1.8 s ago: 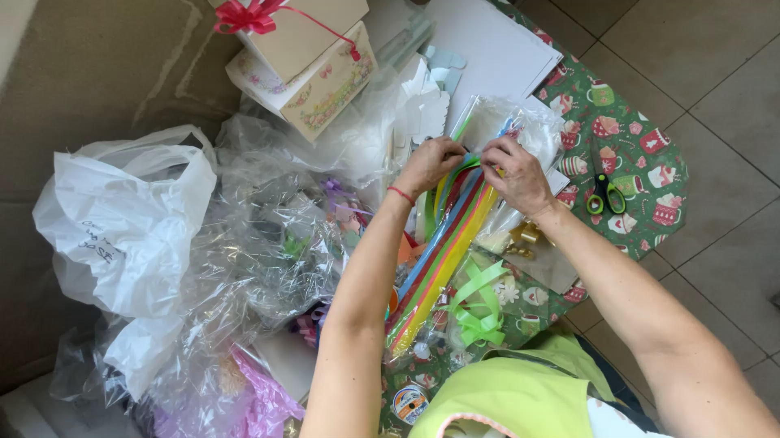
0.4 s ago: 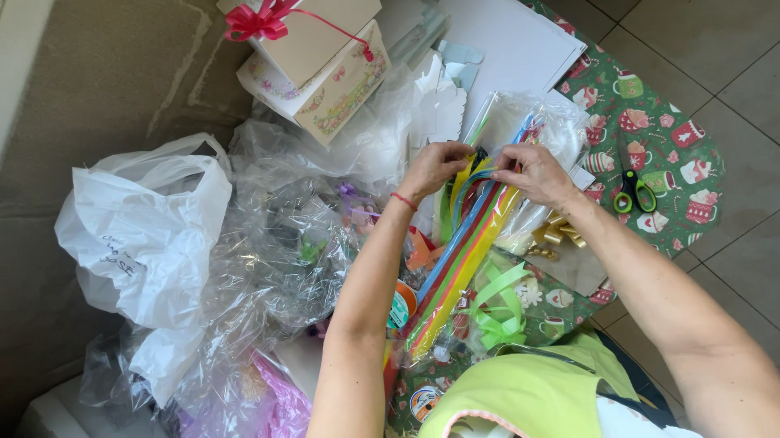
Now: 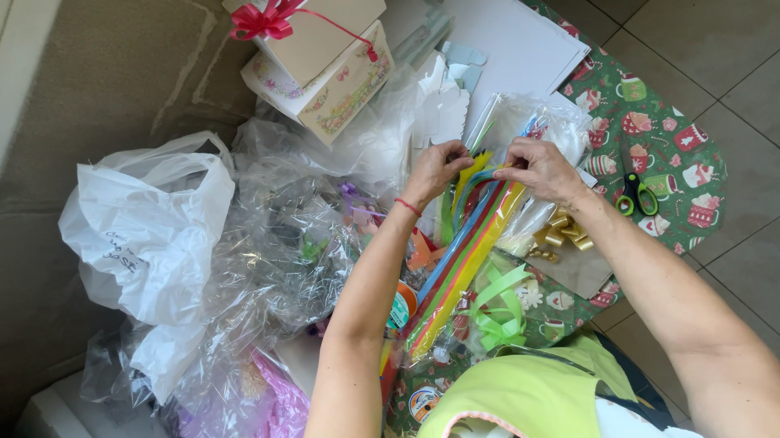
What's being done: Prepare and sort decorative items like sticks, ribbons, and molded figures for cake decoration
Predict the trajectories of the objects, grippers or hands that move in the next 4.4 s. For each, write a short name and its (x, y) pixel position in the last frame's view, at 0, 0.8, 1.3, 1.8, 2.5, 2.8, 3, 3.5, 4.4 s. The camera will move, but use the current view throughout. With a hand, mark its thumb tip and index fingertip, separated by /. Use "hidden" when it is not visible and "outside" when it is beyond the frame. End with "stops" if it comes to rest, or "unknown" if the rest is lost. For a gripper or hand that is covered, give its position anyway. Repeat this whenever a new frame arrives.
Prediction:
yellow ribbon strip: (473, 170) (489, 148) (711, 49) (601, 166) (618, 119) (630, 89) (615, 143) (605, 127) (696, 108)
wide red ribbon strip: hidden hidden hidden (479, 180) (493, 153) (573, 125) (559, 136) (608, 131) (705, 121)
left hand: (474, 162)/(468, 162) (497, 159)/(496, 140) (476, 160)/(479, 136) (469, 144)/(469, 140) (481, 145)/(480, 139) (483, 144)/(472, 150) (471, 135)/(468, 147) (466, 125)/(459, 122) (488, 168)/(488, 168)
right hand: (494, 172)/(506, 170) (493, 140)/(502, 150) (588, 73)/(595, 67) (476, 164)/(484, 156) (502, 139)/(502, 114) (608, 67)/(608, 80) (605, 68)/(619, 70) (459, 132)/(463, 123) (536, 114)/(533, 111)

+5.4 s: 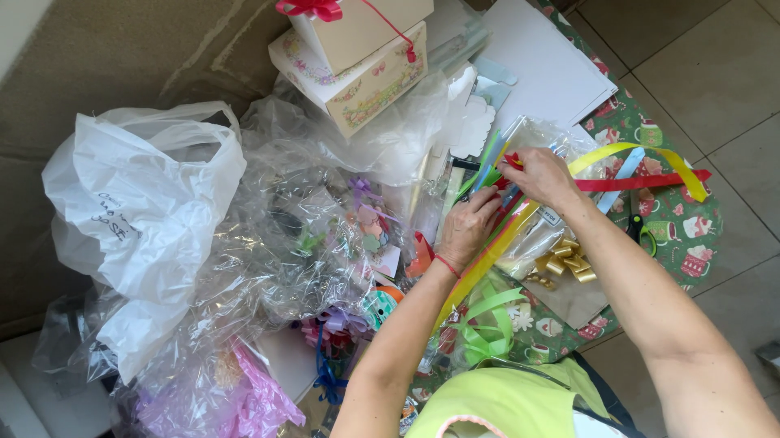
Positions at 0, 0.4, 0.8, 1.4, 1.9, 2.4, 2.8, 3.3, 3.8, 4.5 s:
yellow ribbon strip: (622, 147) (617, 150) (613, 151) (614, 155) (636, 150) outside hidden outside hidden hidden
wide red ribbon strip: (615, 185) (611, 189) (608, 193) (605, 201) (621, 182) outside hidden hidden hidden hidden
light blue ribbon strip: (622, 176) (620, 178) (614, 181) (613, 179) (637, 182) outside hidden outside hidden hidden
green ribbon strip: (475, 183) (475, 183) (479, 180) (486, 176) (487, 164) (703, 158) outside outside outside outside
left hand: (500, 208)/(503, 201) (509, 219)/(510, 209) (486, 189)/(490, 182) (483, 182)/(480, 174) (486, 180)/(478, 174) (541, 178)/(527, 125) outside outside outside outside
right hand: (506, 166)/(505, 173) (493, 185)/(504, 183) (491, 183)/(499, 177) (483, 161)/(486, 156) (497, 138)/(495, 132) outside outside outside outside outside

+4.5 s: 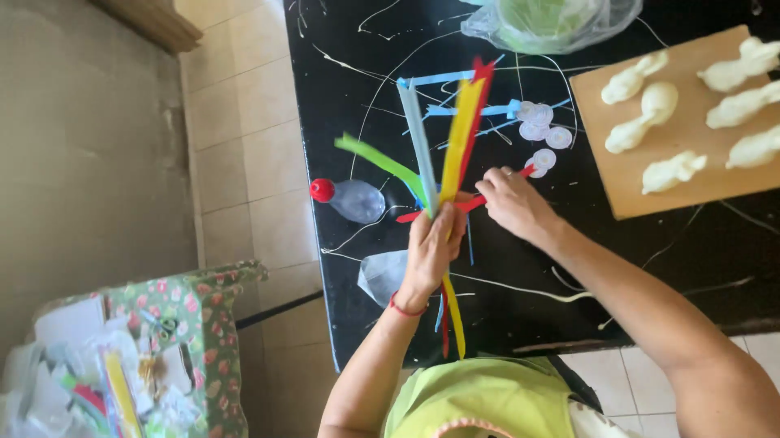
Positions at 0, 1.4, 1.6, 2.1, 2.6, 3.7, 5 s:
yellow ribbon strip: (450, 189) (511, 222) stops
wide red ribbon strip: (467, 158) (515, 253) (518, 231) stops
light blue ribbon strip: (427, 176) (525, 184) (513, 204) (554, 256) stops
green ribbon strip: (408, 179) (470, 164) (460, 175) (473, 199) (499, 236) stops
pair of thin red ribbons: (475, 201) (588, 230) (596, 229) (604, 210) (604, 204) (529, 127) (532, 147)
round white labels: (541, 131) (541, 131) (541, 131) (541, 131) (541, 131) (546, 162) (577, 236)
left hand: (446, 194)/(470, 218) (510, 192)/(512, 183) (513, 196)/(503, 196) (492, 193)/(493, 197) (528, 211)/(498, 204) (508, 149)/(507, 115) (513, 162)/(528, 134)
right hand: (488, 198)/(482, 190) (613, 259)/(613, 255) (619, 262)/(606, 246) (648, 246)/(632, 238) (622, 240)/(610, 246) (531, 128)/(517, 112) (584, 225)/(553, 210)

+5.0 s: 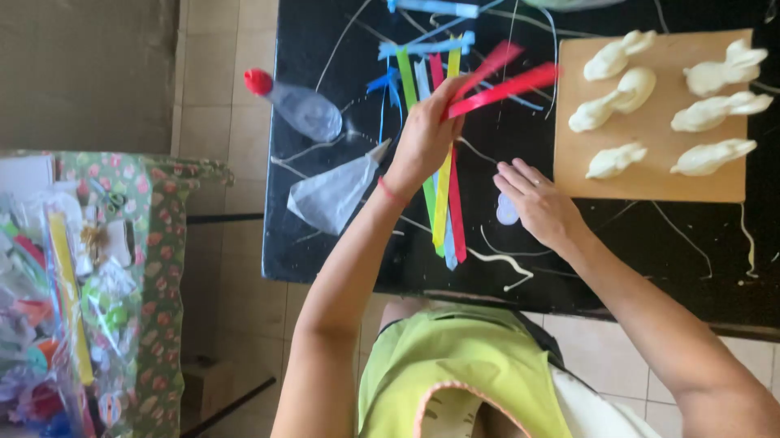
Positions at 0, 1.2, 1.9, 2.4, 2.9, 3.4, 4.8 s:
pair of thin red ribbons: (475, 97) (551, 318) (580, 332) (553, 327) (365, 418) outside outside
round white labels: (508, 207) (564, 287) (585, 312) (562, 302) (339, 427) outside outside
left hand: (457, 109)/(476, 82) (541, 314)/(550, 271) (566, 313)/(570, 307) (524, 274)/(562, 295) (328, 370)/(345, 387) (197, 434)/(204, 432) outside
right hand: (519, 198)/(496, 177) (570, 314)/(568, 284) (600, 322)/(587, 309) (584, 297)/(562, 288) outside outside (108, 414)/(95, 428)

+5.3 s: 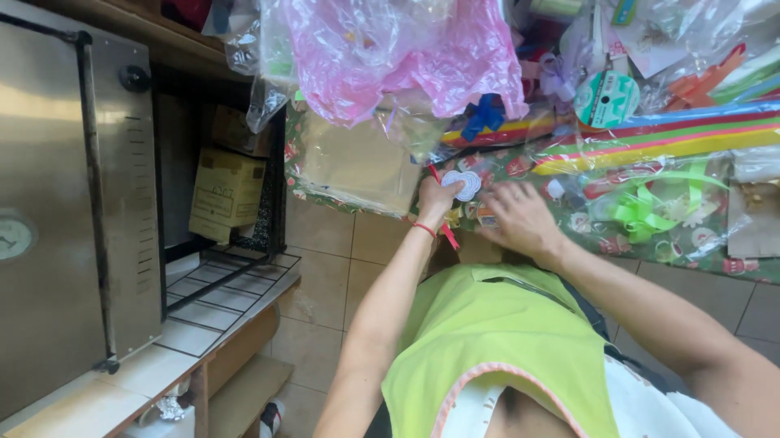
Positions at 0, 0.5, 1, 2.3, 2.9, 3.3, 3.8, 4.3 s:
pair of thin red ribbons: (442, 213) (450, 177) (418, 204) (607, 69) (591, 72) (579, 75) stops
clear cellophane bag: (356, 164) (356, 164) (356, 164) (356, 164) (356, 164) (356, 164) (357, 173) (344, 189)
left hand: (465, 182)/(455, 174) (474, 185)/(464, 177) (405, 178)/(421, 185) (339, 192)/(331, 188) (373, 185)/(371, 154) (365, 193)/(374, 161) (358, 183)/(373, 165) (356, 174)/(369, 151)
right hand: (479, 227)/(480, 196) (494, 210)/(503, 173) (457, 215)/(457, 191) (669, 36)/(650, 40) (410, 219)/(412, 214) (393, 212)/(405, 191) (379, 203)/(377, 208) (378, 203)/(371, 195)

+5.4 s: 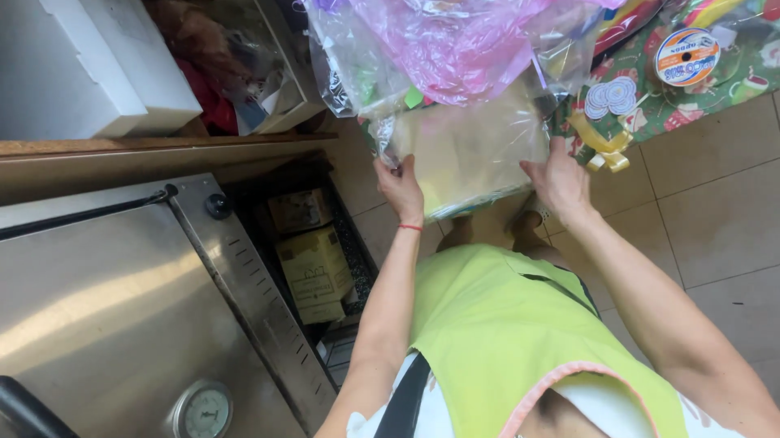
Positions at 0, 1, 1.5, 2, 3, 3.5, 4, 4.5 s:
clear cellophane bag: (469, 152) (462, 155) (473, 154) (502, 177) (422, 252) (423, 243) (442, 236) (446, 227)
left hand: (411, 159)/(394, 159) (442, 166)/(436, 161) (445, 173)/(441, 170) (410, 156)/(469, 145) (442, 203)/(446, 192) (456, 180)/(441, 154) (439, 164)/(434, 154) (448, 164)/(446, 129)
right hand: (525, 165)/(549, 145) (477, 162)/(463, 145) (446, 149)/(453, 148) (534, 140)/(540, 133) (474, 142)/(463, 117) (460, 155)/(458, 152) (451, 160)/(448, 143) (449, 170)/(453, 136)

